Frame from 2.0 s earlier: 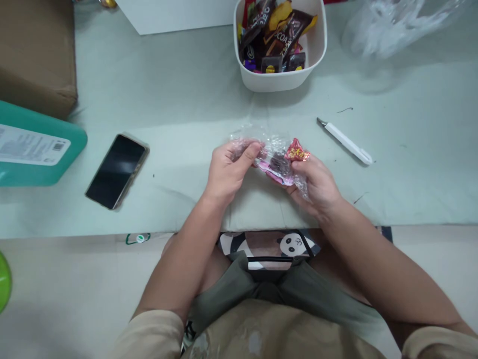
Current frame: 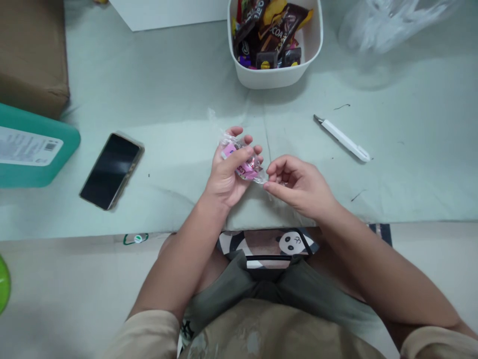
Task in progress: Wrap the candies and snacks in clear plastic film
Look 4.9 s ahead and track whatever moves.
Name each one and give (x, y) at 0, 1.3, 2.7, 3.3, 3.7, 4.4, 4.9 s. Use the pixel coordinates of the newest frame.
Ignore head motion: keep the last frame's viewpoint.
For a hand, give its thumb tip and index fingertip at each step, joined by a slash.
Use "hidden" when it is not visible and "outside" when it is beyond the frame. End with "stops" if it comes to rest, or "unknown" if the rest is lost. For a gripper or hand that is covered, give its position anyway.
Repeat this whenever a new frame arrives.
clear plastic film sheet: (243, 160) (256, 178) (270, 186) (277, 169) (277, 163) (282, 168) (278, 173)
pink-wrapped brown candy: (240, 160) (237, 159) (254, 162) (257, 164) (249, 166) (262, 163) (261, 165)
red and gold wrapped candy: (252, 165) (252, 172) (259, 181) (262, 178) (260, 178) (275, 182) (267, 182)
left hand: (253, 143)/(239, 132) (256, 170)/(242, 124) (272, 166)/(264, 153) (262, 139)/(263, 148) (249, 130)/(256, 146) (286, 166)/(261, 131) (252, 153)/(271, 142)
right hand: (258, 187)/(268, 177) (272, 170)/(284, 176) (287, 144)/(291, 167) (288, 143)/(284, 161) (297, 143)/(295, 163) (308, 143)/(298, 164) (306, 140)/(301, 164)

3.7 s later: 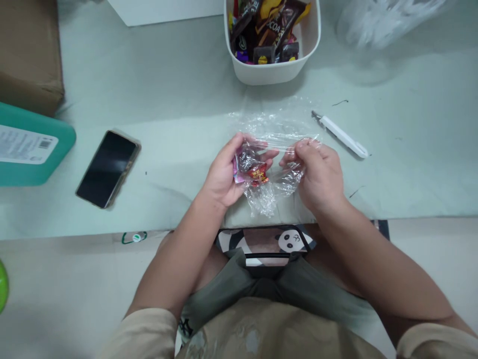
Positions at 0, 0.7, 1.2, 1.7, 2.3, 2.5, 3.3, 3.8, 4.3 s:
clear plastic film sheet: (275, 160) (279, 164) (275, 170) (276, 155) (270, 144) (271, 140) (268, 140) (261, 145) (256, 152)
pink-wrapped brown candy: (246, 163) (259, 159) (258, 162) (256, 153) (255, 144) (254, 141) (243, 143) (251, 147) (245, 145)
red and gold wrapped candy: (258, 175) (273, 178) (265, 179) (255, 167) (258, 161) (261, 160) (268, 163) (262, 176) (288, 166)
left hand: (245, 126)/(253, 143) (283, 162)/(258, 127) (250, 149)/(268, 139) (234, 142)/(256, 129) (232, 151)/(242, 114) (224, 149)/(235, 108) (215, 139)/(222, 103) (222, 141)/(232, 110) (216, 140)/(225, 108)
right hand: (294, 138)/(292, 159) (305, 137)/(296, 160) (303, 135)/(299, 160) (323, 130)/(314, 153) (279, 145)/(274, 156) (288, 143)/(277, 149) (315, 131)/(309, 126) (260, 179)/(260, 168) (281, 167)/(274, 164)

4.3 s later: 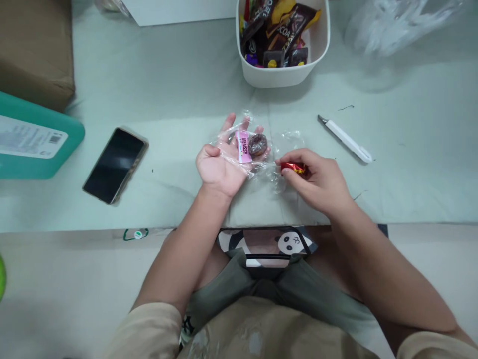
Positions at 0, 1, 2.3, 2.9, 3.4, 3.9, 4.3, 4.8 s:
clear plastic film sheet: (263, 153) (264, 158) (230, 132) (233, 133) (245, 162) (286, 152) (278, 153) (279, 160)
pink-wrapped brown candy: (252, 146) (286, 157) (296, 36) (292, 48) stops
red and gold wrapped candy: (294, 168) hidden hidden hidden (311, 39) stops
left hand: (225, 140)/(234, 110) (250, 150)/(258, 112) (190, 130)/(193, 80) (193, 130)/(199, 82) (215, 118)/(247, 104) (257, 124)/(258, 146) (209, 104)/(241, 131) (264, 146)/(260, 153)
right hand: (287, 169)/(280, 165) (284, 160)/(281, 144) (290, 47)/outside (305, 46)/(288, 23) (265, 164)/(272, 135) (312, 138)/(320, 148) (314, 137)/(325, 146) (307, 141)/(303, 143)

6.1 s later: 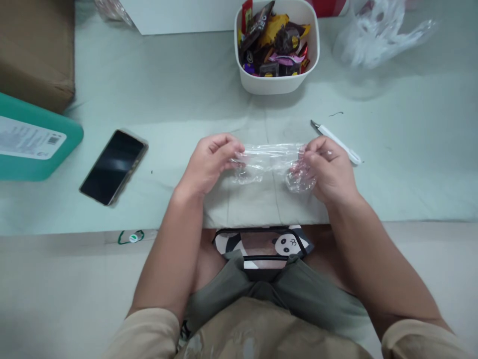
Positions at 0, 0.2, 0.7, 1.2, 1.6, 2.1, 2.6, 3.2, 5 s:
clear plastic film sheet: (272, 162) (272, 165) (272, 153) (285, 146) (268, 166) (280, 155) (274, 159) (271, 154) hidden
film-wrapped bundle of yellow snack packets: (113, 9) (113, 9) (113, 9) (113, 9) (113, 9) (113, 9) (113, 9) (113, 9) (92, 43)
left hand: (238, 142)/(240, 151) (244, 141)/(234, 154) (242, 155)/(233, 129) (251, 160)/(241, 140) (271, 178)/(270, 165) (275, 163)/(279, 171) (279, 149)/(272, 158) (278, 153)/(274, 145) (126, 144)/(113, 147)
right hand: (301, 153)/(308, 157) (290, 161)/(302, 139) (294, 150)/(297, 155) (318, 147)/(316, 119) (277, 179)/(273, 151) (287, 167)/(283, 139) (271, 179)/(257, 172) (291, 155)/(280, 156) (108, 58)/(82, 39)

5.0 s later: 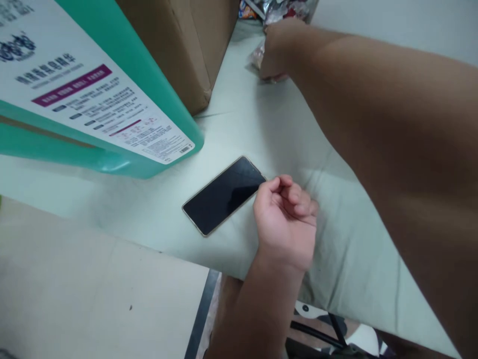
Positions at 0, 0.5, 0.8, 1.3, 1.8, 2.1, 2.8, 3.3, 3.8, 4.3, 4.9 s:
film-wrapped bundle of yellow snack packets: (261, 60) (474, 230) outside outside outside outside outside (453, 248) (439, 239) (436, 235) (408, 218)
white utility knife: outside outside outside outside outside outside (448, 283) (427, 281) (422, 281) (418, 282) (415, 283)
left hand: (281, 179)/(284, 187) (395, 205)/(402, 218) outside outside/(449, 224) outside/(442, 216) (458, 214)/(444, 221) (454, 231)/(446, 223) (421, 205)/(432, 205) (413, 193)/(425, 198) (414, 187)/(419, 191) (381, 180)/(394, 164)
right hand: (265, 76)/(266, 57) outside/(424, 211) (463, 279)/(476, 237) (472, 254)/(477, 238) outside outside/(453, 279) (432, 294)/(416, 292) (417, 292)/(400, 293) (411, 292)/(392, 289) (407, 293)/(390, 288) (405, 295)/(384, 289)

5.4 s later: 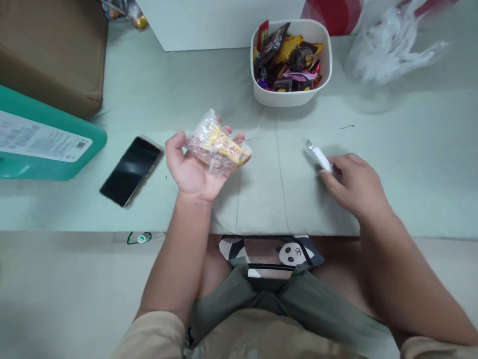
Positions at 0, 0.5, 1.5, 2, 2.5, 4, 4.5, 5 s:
film-wrapped bundle of yellow snack packets: (217, 146) (282, 155) (280, 170) (276, 187) (276, 214) (282, 190) (285, 204) (270, 157)
white utility knife: (322, 159) (338, 178) stops
left hand: (173, 120)/(213, 110) (278, 161)/(269, 139) (268, 150)/(269, 150) (274, 154)/(279, 168) (293, 185)/(288, 201) (288, 166)/(298, 170) (286, 169)/(292, 194) (247, 148)/(277, 143)
right hand: (321, 172)/(319, 165) (278, 174)/(291, 177) (293, 179)/(294, 170) (283, 186)/(284, 189) (318, 149)/(315, 158) (298, 157)/(288, 161) (313, 156)/(300, 158) (281, 178)/(280, 185)

